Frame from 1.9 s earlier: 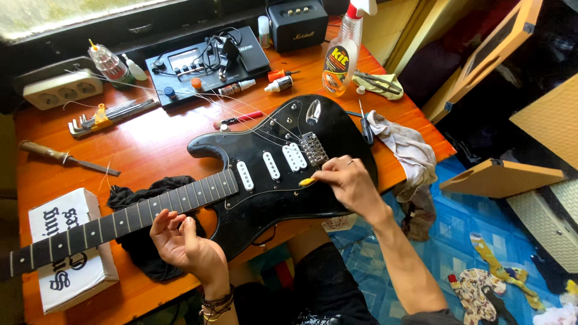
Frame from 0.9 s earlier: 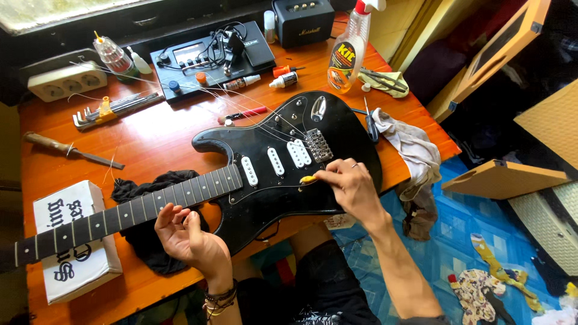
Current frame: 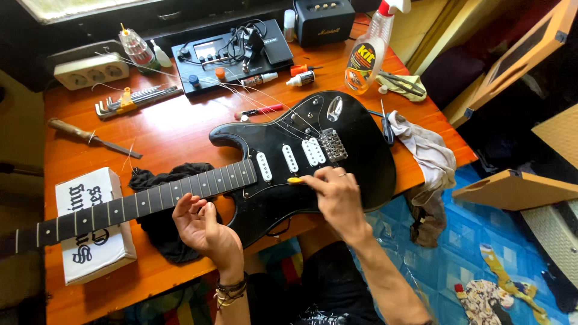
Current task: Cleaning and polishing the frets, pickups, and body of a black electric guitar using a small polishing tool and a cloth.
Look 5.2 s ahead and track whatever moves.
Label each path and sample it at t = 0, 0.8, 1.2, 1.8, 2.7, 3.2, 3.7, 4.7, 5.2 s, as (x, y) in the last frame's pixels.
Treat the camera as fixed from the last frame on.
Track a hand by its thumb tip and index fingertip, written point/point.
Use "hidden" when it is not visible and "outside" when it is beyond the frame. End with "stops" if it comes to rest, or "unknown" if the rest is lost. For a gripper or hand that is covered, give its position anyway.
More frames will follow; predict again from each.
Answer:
yellow toothbrush: (296, 181) (300, 180) (286, 182) (292, 181) (294, 182) (300, 182) (293, 182) (290, 182) (268, 187)
right hand: (317, 185)/(303, 178) (317, 186)/(306, 179) (307, 187)/(293, 180) (312, 186)/(298, 178) (313, 187)/(301, 180) (318, 188)/(305, 180) (314, 188)/(301, 180) (313, 188)/(296, 180) (291, 186)/(276, 189)

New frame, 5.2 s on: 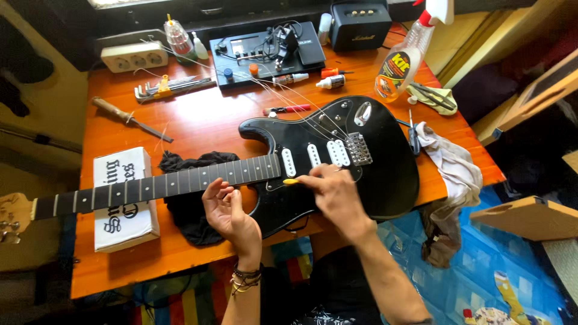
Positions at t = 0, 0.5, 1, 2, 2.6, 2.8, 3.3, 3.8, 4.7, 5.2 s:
yellow toothbrush: (292, 181) (276, 182) (272, 187) (298, 177) (296, 180) (302, 177) (290, 182) (296, 180) (293, 183) (299, 180)
right hand: (315, 183)/(299, 184) (300, 182)/(285, 184) (296, 187)/(282, 189) (319, 179)/(307, 178) (319, 182)/(306, 182) (324, 180)/(311, 180) (314, 184)/(299, 184) (317, 182)/(304, 183) (315, 184)/(301, 185) (321, 183)/(307, 184)

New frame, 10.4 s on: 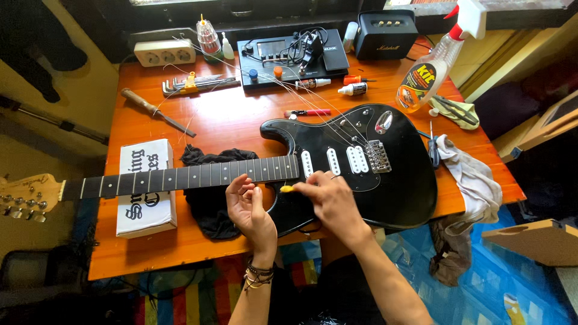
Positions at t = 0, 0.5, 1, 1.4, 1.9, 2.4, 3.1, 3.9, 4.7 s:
yellow toothbrush: (288, 189) (290, 190) (477, 164) (483, 125) (493, 132) (484, 144) stops
light gray cloth: (472, 178) (472, 178) (472, 178) (472, 178) (472, 178) (472, 164) (497, 167) (446, 206) (419, 182)
right hand: (311, 191)/(296, 191) (311, 193)/(295, 192) (468, 175)/(463, 162) (469, 135)/(467, 127) (471, 148)/(472, 139) (460, 175)/(461, 174) (525, 164)/(521, 168) (500, 207)/(497, 207) (381, 194)/(386, 187)

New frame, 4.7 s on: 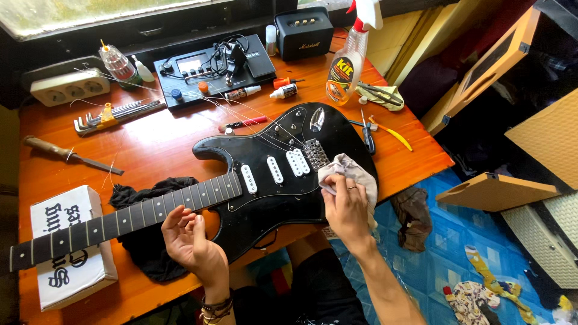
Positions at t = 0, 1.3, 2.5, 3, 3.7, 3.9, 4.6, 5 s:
right hand: (324, 192)/(326, 184) (328, 196)/(321, 188) (324, 197)/(320, 192) (326, 197)/(320, 190) (324, 196)/(321, 189) (323, 194)/(321, 187) (325, 192)/(323, 183) (318, 200)/(318, 193)

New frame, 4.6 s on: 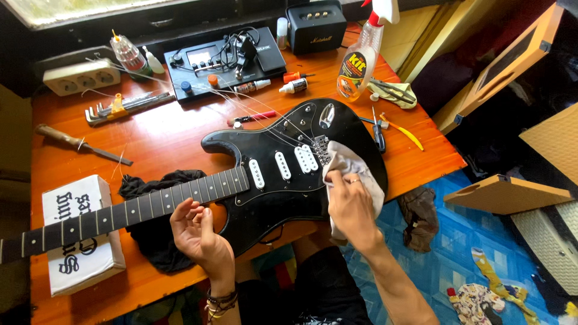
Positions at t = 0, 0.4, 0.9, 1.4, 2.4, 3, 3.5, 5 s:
light gray cloth: (352, 172) (349, 176) (321, 185) (346, 182) (341, 182) (322, 182) (315, 183) (314, 187)
right hand: (332, 190)/(331, 181) (325, 197)/(325, 190) (304, 216)/(295, 206) (326, 200)/(321, 191) (319, 204)/(311, 200) (299, 205)/(290, 199) (292, 201)/(283, 198) (291, 207)/(283, 204)

